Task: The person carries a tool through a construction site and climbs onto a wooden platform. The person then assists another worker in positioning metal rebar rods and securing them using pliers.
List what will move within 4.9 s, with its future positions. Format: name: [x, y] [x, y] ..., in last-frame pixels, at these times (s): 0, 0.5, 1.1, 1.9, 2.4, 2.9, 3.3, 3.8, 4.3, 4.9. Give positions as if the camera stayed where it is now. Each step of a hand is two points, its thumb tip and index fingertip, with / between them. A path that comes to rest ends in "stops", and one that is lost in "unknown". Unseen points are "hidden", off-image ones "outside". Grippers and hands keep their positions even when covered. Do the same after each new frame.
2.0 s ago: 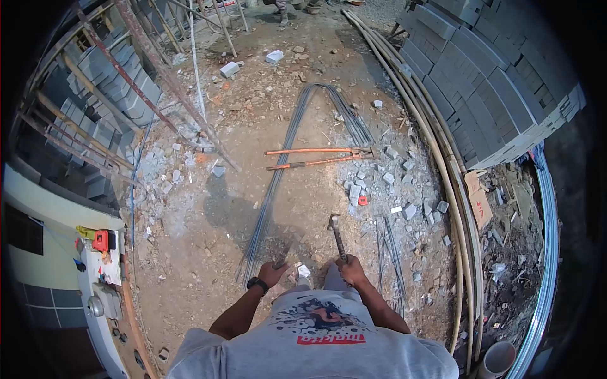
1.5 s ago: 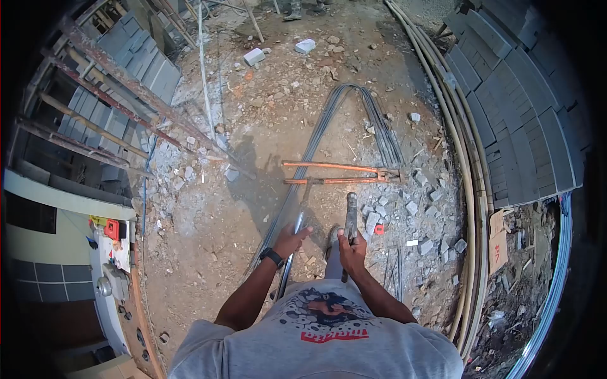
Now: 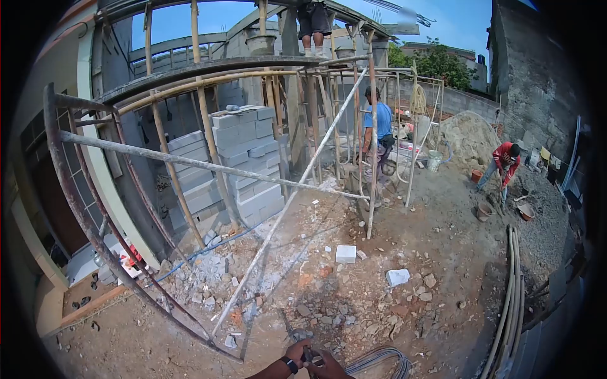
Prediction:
claw hammer: [310, 358] [304, 345] [294, 346] [270, 344] [268, 343] [271, 344] [266, 346] [262, 347] [258, 343] [270, 330]
long steel chisel: hidden [296, 338] [281, 338] [264, 337] [262, 336] [265, 336] [260, 339] [256, 341] [251, 334] [262, 315]
left hand: [309, 340]/[310, 343] [307, 330]/[306, 334] [295, 327]/[292, 332] [273, 332]/[273, 336] [273, 331]/[273, 335] [275, 331]/[273, 336] [270, 334]/[268, 338] [265, 336]/[263, 340] [263, 332]/[261, 335] [280, 326]/[280, 329]
right hand: [306, 364]/[309, 355] [315, 369]/[313, 363] [296, 367]/[299, 367] [278, 367]/[289, 369] [272, 366]/[284, 367] [274, 366]/[284, 369] [268, 367]/[280, 372] [267, 370]/[279, 372] [266, 368]/[279, 366] [280, 359]/[278, 344]

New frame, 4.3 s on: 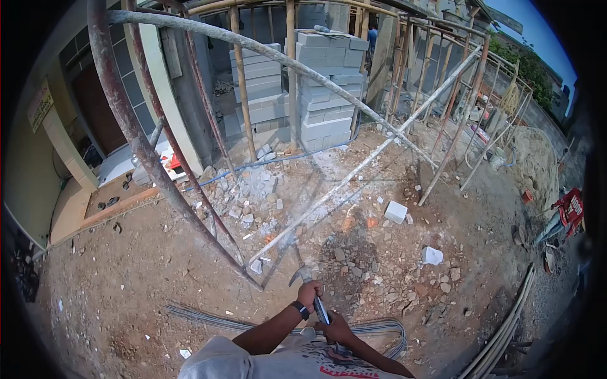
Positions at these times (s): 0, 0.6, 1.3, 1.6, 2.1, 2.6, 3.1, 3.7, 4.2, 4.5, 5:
claw hammer: [312, 294] [336, 287] [371, 312] [378, 310] [374, 310] [374, 319] [367, 303] [400, 263] [442, 233] [456, 220] [476, 193]
long steel chisel: [306, 281] [337, 271] [371, 295] [378, 291] [386, 291] [367, 312] [361, 297] [399, 269] [442, 226] [455, 218] [477, 188]
left hand: [320, 283]/[317, 286] [351, 287]/[350, 290] [384, 306]/[378, 311] [388, 301]/[382, 296] [392, 305]/[387, 304] [383, 316]/[377, 301] [375, 308]/[369, 301] [414, 259]/[410, 261] [452, 229]/[448, 233] [462, 219]/[459, 223] [484, 193]/[479, 196]
right hand: [313, 325]/[325, 323] [332, 318]/[335, 301] [377, 334]/[369, 321] [393, 328]/[389, 317] [357, 331]/[360, 324] [358, 322]/[356, 319] [352, 318]/[349, 316] [387, 276]/[384, 276] [443, 245]/[438, 245] [460, 237]/[456, 241] [471, 198]/[470, 204]

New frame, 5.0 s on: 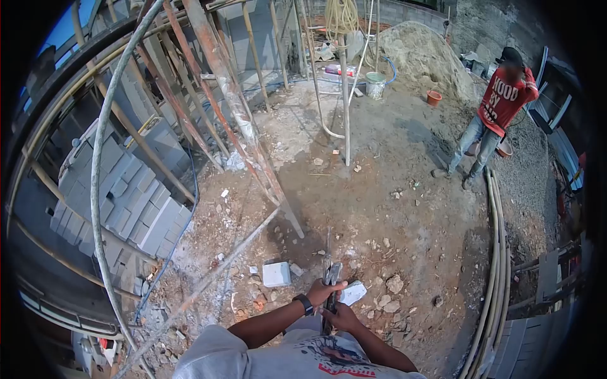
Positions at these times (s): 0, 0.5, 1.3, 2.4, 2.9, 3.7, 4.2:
claw hammer: [332, 288] [356, 207] [335, 133] [268, 92] [263, 75] [244, 74] [227, 74]
long steel chisel: [327, 282] [329, 212] [329, 139] [268, 92] [263, 76] [244, 74] [226, 74]
left hand: [345, 286]/[341, 291] [343, 215]/[334, 216] [335, 134]/[333, 141] [271, 89]/[271, 94] [266, 72]/[266, 76] [246, 72]/[247, 74] [228, 72]/[229, 73]
right hand: [322, 312]/[328, 313] [353, 222]/[353, 221] [337, 137]/[340, 141] [281, 98]/[282, 100] [275, 78]/[275, 80] [251, 72]/[252, 74] [232, 71]/[233, 72]

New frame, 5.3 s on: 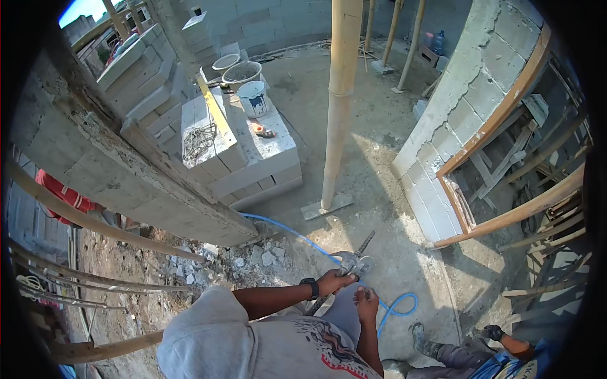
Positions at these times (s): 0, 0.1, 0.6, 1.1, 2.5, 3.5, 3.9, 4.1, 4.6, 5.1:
claw hammer: [346, 269] [361, 248] [401, 158] [387, 94] [342, 36] [331, 38] [323, 35] [318, 33] [321, 42] [319, 50]
long steel chisel: [340, 273] [357, 252] [399, 162] [394, 87] [345, 33] [332, 38] [324, 35] [319, 34] [320, 43] [319, 52]
left hand: [353, 276]/[345, 285] [369, 254]/[361, 264] [408, 159]/[405, 169] [393, 90]/[396, 98] [344, 34]/[346, 38] [334, 39]/[330, 40] [326, 35]/[323, 36] [321, 35]/[318, 36] [320, 45]/[318, 44] [317, 54]/[316, 54]
right hand: [360, 288]/[358, 290] [370, 273]/[368, 275] [430, 179]/[428, 182] [401, 68]/[392, 74] [345, 27]/[345, 33] [317, 37]/[327, 43] [309, 38]/[319, 43] [306, 37]/[315, 43] [307, 42]/[312, 48] [308, 47]/[311, 52]

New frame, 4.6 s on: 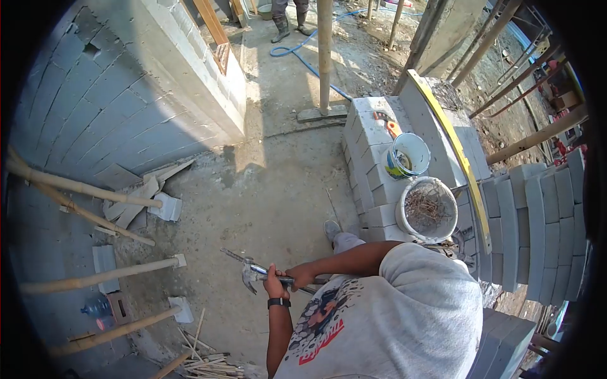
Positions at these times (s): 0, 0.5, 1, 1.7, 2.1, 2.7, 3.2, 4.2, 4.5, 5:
claw hammer: [266, 278] [281, 237] [303, 251] [336, 296] [351, 338] [323, 374] outside outside [300, 361] [298, 273]
long steel chisel: [268, 272] [284, 232] [305, 249] [339, 295] [352, 337] [324, 374] outside outside [301, 361] [300, 273]
left hand: [271, 265]/[274, 271] [290, 227]/[290, 232] [317, 250]/[311, 251] [347, 299]/[343, 295] [357, 340]/[355, 339] [331, 377]/[327, 374] outside outside [311, 362]/[308, 364] [311, 274]/[308, 279]
right hand: [295, 292]/[289, 282] [301, 262]/[297, 256] [304, 276]/[308, 269] [324, 333]/[334, 319] [361, 372]/[362, 370] outside outside outside outside/[326, 377] [339, 284]/[346, 276]

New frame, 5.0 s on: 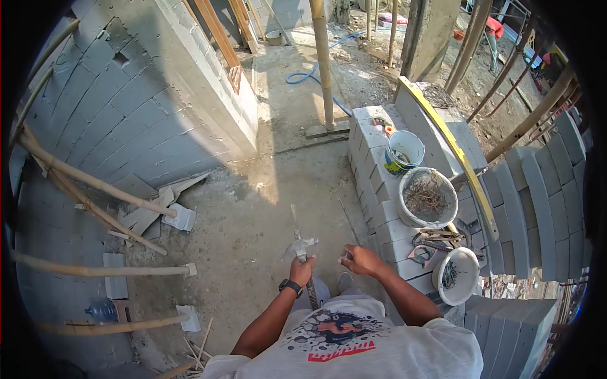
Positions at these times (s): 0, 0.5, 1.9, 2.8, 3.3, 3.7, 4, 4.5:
claw hammer: [302, 256] [268, 136] [243, 33] [218, 38] [198, 45] [181, 53] [160, 71] [138, 89]
long steel chisel: [303, 256] [270, 136] [243, 34] [218, 38] [198, 45] [182, 53] [160, 70] [134, 92]
short steel chisel: hidden hidden hidden [219, 27] [227, 41] [194, 47] [173, 63] [135, 77]
left hand: [314, 256]/[311, 262] [277, 134]/[275, 141] [247, 30]/[247, 34] [219, 36]/[221, 37] [198, 44]/[201, 43] [181, 53]/[184, 51] [160, 70]/[162, 68] [136, 89]/[137, 89]
right hand: [341, 261]/[347, 255] [279, 155]/[285, 154] [245, 21]/[246, 22] [219, 27]/[221, 27] [228, 39]/[229, 40] [190, 49]/[189, 51] [170, 65]/[168, 68] [137, 76]/[133, 79]

